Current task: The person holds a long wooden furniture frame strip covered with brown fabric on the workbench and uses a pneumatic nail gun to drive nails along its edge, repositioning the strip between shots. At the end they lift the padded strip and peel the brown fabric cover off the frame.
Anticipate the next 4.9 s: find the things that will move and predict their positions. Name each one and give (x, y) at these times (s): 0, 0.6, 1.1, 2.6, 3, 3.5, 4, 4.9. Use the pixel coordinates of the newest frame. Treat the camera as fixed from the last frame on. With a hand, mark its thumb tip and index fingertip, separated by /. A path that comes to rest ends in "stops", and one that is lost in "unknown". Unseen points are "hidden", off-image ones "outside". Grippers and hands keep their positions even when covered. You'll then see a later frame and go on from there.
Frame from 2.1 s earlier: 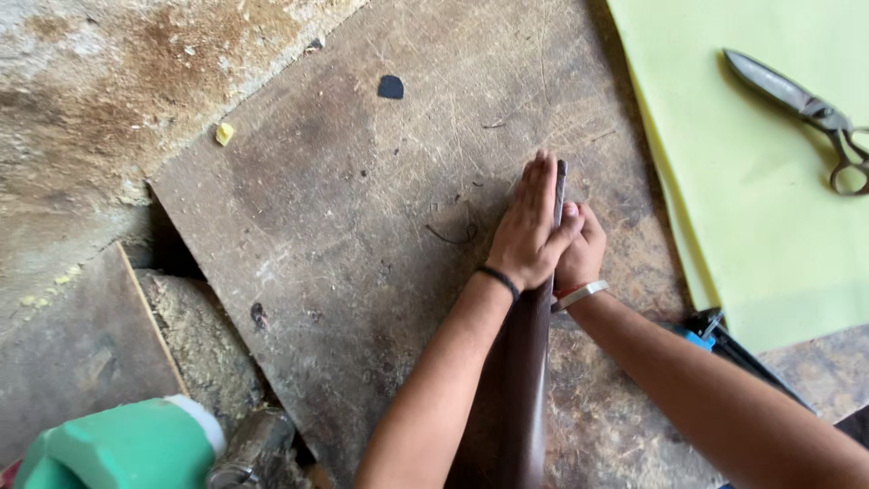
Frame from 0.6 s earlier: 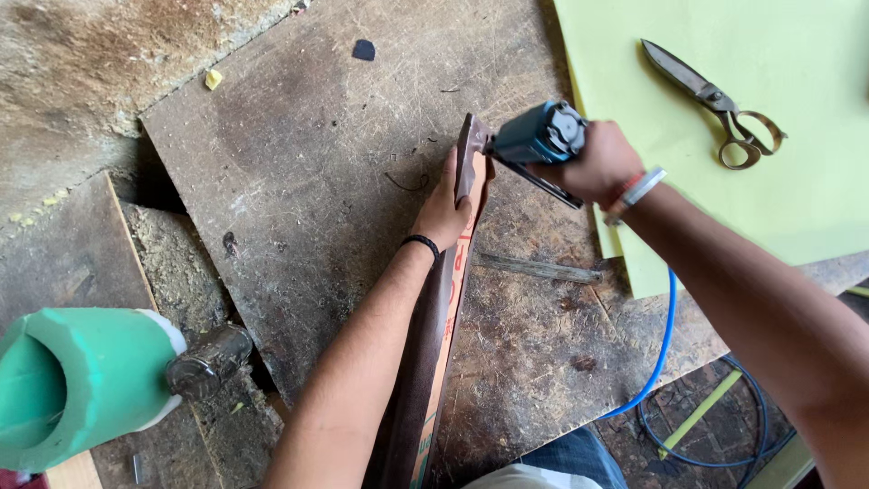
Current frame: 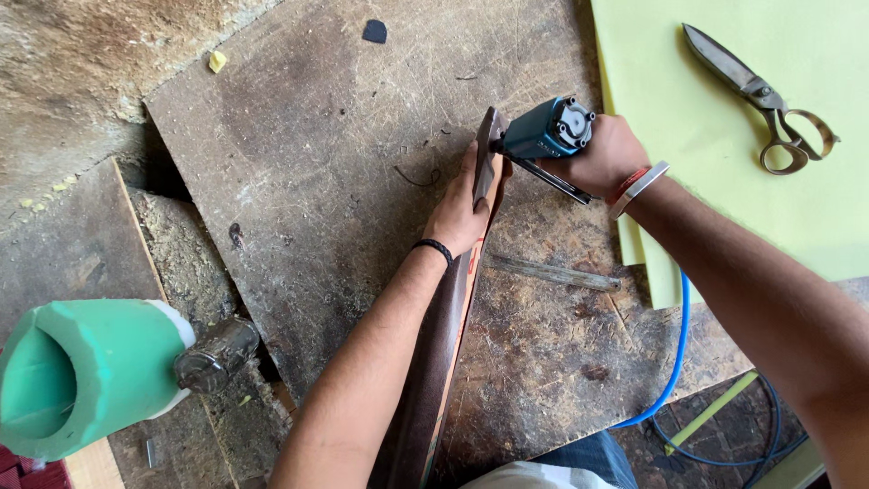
long wooden strip covered in brown fabric: (440, 340) (443, 341) (465, 338) (462, 336) (448, 347) (438, 344) (438, 347) (453, 295)
blue pneumatic nail gun: (550, 143) (538, 185) (595, 205) (595, 205) (588, 194) (529, 212) (512, 249) (590, 238)
left hand: (483, 203)/(467, 141) (484, 213)/(469, 135) (520, 202)/(489, 137) (503, 252)/(480, 200) (476, 278)/(453, 221) (466, 279)/(444, 219) (466, 283)/(443, 221) (464, 265)/(425, 227)
right hand: (541, 168)/(557, 149) (531, 214)/(558, 198) (503, 263)/(494, 276) (507, 236)/(497, 246) (564, 225)/(590, 191) (531, 247)/(544, 230) (522, 283)/(550, 272) (471, 287)/(453, 309)

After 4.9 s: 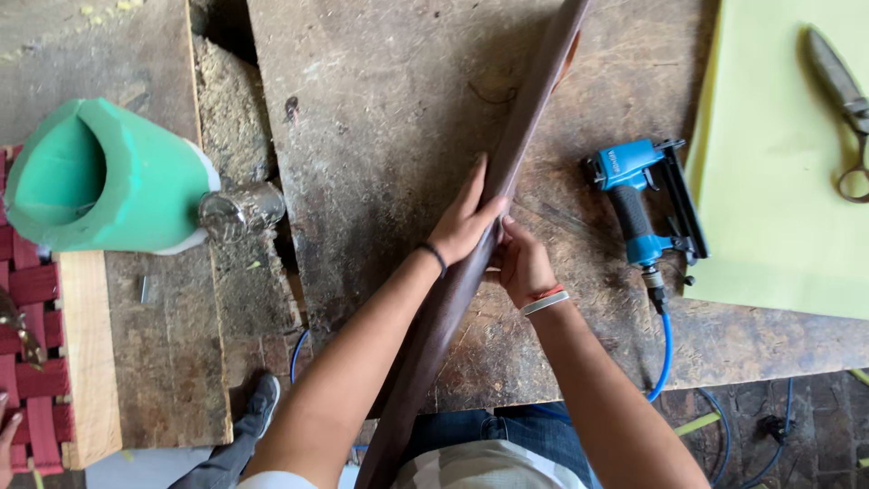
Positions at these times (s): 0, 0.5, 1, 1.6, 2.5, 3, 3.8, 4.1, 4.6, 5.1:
long wooden strip covered in brown fabric: (486, 224) (496, 211) (484, 213) (475, 212) (467, 224) (492, 197) (504, 193) (514, 194) (520, 164) (516, 166)
blue pneumatic nail gun: (645, 201) (645, 201) (645, 201) (646, 189) (517, 225) (627, 214) stops
left hand: (508, 196)/(481, 148) (478, 253)/(466, 205) (495, 219)/(483, 164) (470, 226)/(469, 158) (474, 235)/(471, 160) (510, 169)/(499, 104) (471, 274)/(463, 232) (482, 277)/(470, 231) (487, 240)/(484, 192) (486, 234)/(481, 182)
right hand: (507, 220)/(481, 238) (527, 211)/(511, 219) (507, 198)/(496, 206) (622, 207)/(666, 171) (520, 251)/(545, 246) (531, 241)/(549, 212) (494, 256)/(494, 256) (513, 247)/(506, 247) (526, 214)/(515, 222) (512, 204)/(502, 214)

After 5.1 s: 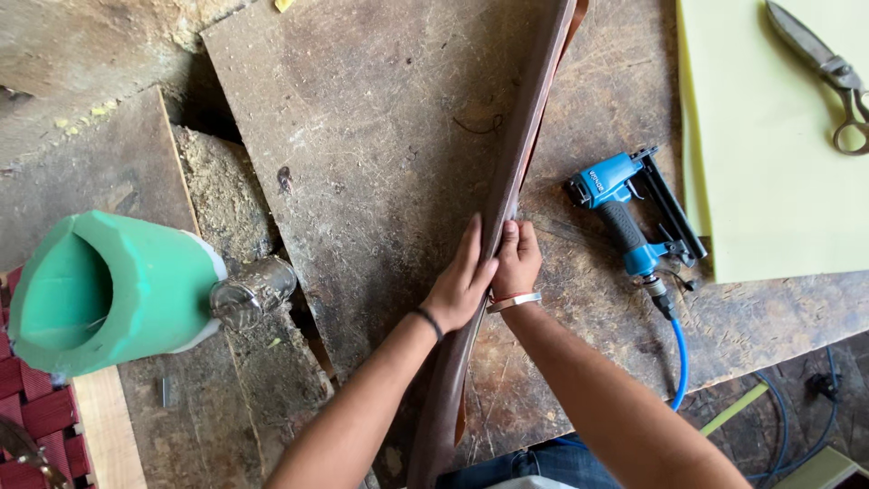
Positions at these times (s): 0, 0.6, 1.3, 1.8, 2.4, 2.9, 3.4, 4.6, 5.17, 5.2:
long wooden strip covered in brown fabric: (506, 183) (498, 192) (495, 198) (499, 193) (528, 157) (545, 176) (535, 191) (522, 136) (517, 146) (516, 148)
blue pneumatic nail gun: (633, 211) (628, 195) (539, 224) (526, 269) (637, 226) (637, 226) (637, 226) (569, 214) (536, 264) (535, 268)
left hand: (493, 256)/(476, 206) (481, 262)/(470, 200) (480, 265)/(466, 198) (490, 288)/(465, 198) (519, 226)/(496, 165) (502, 347)/(487, 296) (547, 270)/(519, 212) (491, 278)/(474, 217) stops
right hand: (510, 221)/(502, 232) (598, 208)/(639, 165) (537, 247)/(560, 237) (527, 290)/(556, 283) (576, 259)/(587, 235) (553, 256)/(535, 263) (537, 255)/(529, 266) (559, 235)/(566, 222) (541, 290)/(565, 273) (540, 295)/(562, 277)

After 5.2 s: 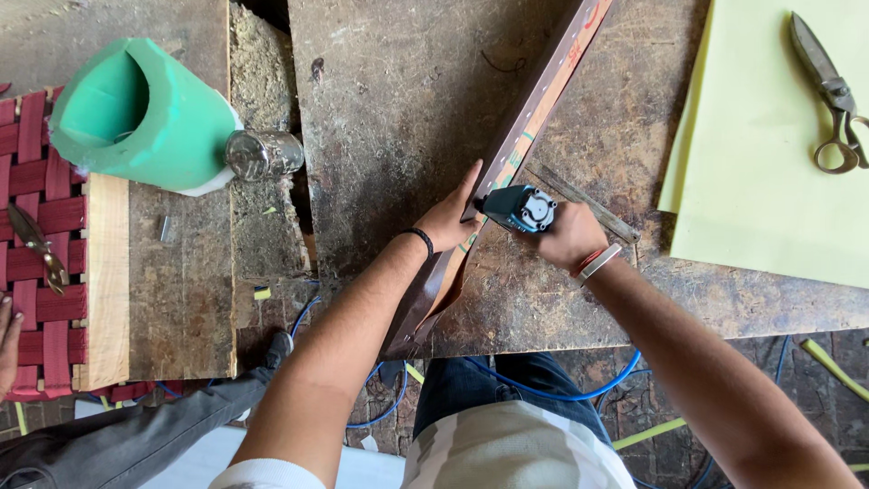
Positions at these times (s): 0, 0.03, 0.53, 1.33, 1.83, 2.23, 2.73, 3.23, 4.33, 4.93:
long wooden strip covered in brown fabric: (536, 102) (535, 103) (540, 100) (533, 171) (530, 163) (530, 137) (536, 119) (540, 101) (522, 119) (519, 151)
blue pneumatic nail gun: (521, 209) (519, 213) (547, 208) (603, 224) (603, 224) (603, 224) (601, 204) (503, 248) (458, 313) (457, 339)
left hand: (481, 226)/(477, 158) (481, 227)/(477, 157) (477, 236)/(472, 157) (442, 328)/(441, 282) (471, 297)/(464, 247) (466, 279)/(457, 232) (451, 277)/(446, 226) (450, 271)/(444, 217) (437, 326)/(419, 281) (439, 340)/(424, 288)
right hand: (520, 237)/(547, 231) (518, 241)/(543, 234) (546, 229)/(561, 202) (511, 267)/(494, 263) (496, 271)/(485, 276) (483, 259)/(474, 266) (576, 231)/(609, 194) (502, 267)/(535, 262) (472, 326)/(501, 319) (469, 350)/(496, 334)

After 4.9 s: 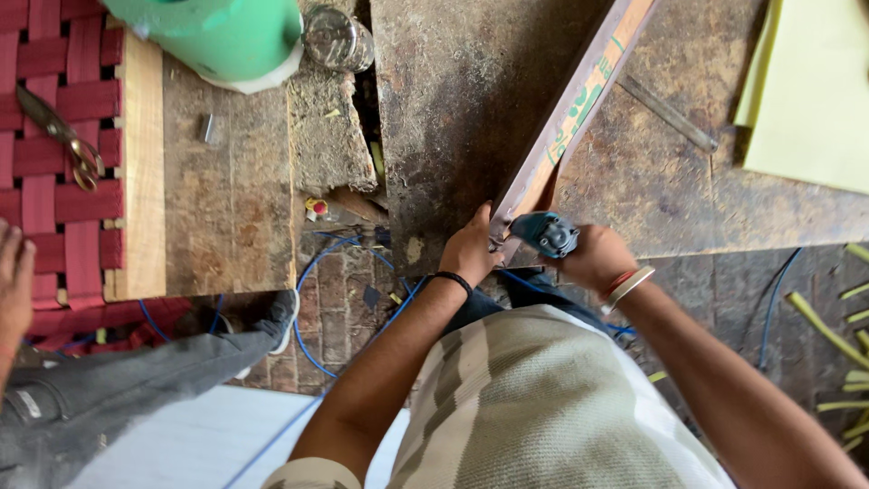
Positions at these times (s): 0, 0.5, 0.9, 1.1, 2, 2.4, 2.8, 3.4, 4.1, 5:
long wooden strip covered in brown fabric: (611, 48) outside outside (634, 12) outside (516, 149) (521, 178) (538, 178) (521, 172) (519, 176)
blue pneumatic nail gun: (547, 235) (713, 144) (727, 151) stops
left hand: (501, 257)/(488, 204) (502, 251)/(500, 202) (500, 265)/(503, 215) (484, 259)/(474, 222) (550, 221)/(543, 190) (551, 150)/(535, 118) (536, 200)/(508, 170) (586, 89)/(559, 64) (585, 56)/(566, 22) (599, 38)/outside
right hand: (542, 259)/(566, 246) (675, 172)/(704, 118) (645, 37)/(609, 12) (620, 46)/(596, 30) outside (526, 178)/(499, 188) (615, 56)/(588, 79) (621, 39)/(603, 46) (594, 43)/(579, 59) (596, 36)/(578, 50)

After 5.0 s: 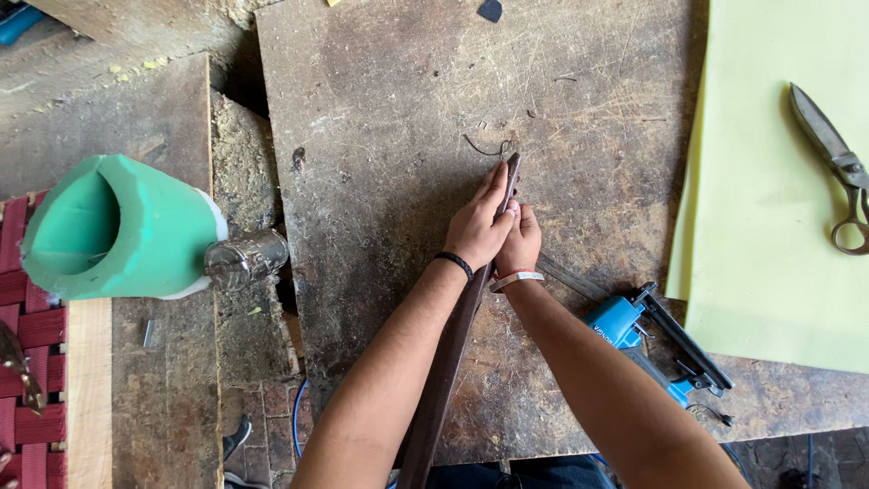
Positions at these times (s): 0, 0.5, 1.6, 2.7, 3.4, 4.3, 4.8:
long wooden strip covered in brown fabric: (448, 353) (439, 362) (445, 359) (444, 333) (456, 319) (464, 312) (466, 311)
blue pneumatic nail gun: (654, 344) (654, 344) (541, 183) (599, 222) (596, 231) stops
left hand: (513, 207)/(502, 158) (481, 240)/(467, 186) (485, 237)/(467, 184) (478, 219)/(460, 153) (493, 189)/(466, 141) (495, 197)/(469, 146) (509, 187)/(475, 143)
right hand: (515, 199)/(501, 211) (534, 262)/(543, 260) (539, 204)/(563, 194) (550, 256)/(569, 220) (473, 301)/(471, 300) (475, 311)/(474, 310) (490, 263)/(476, 270)

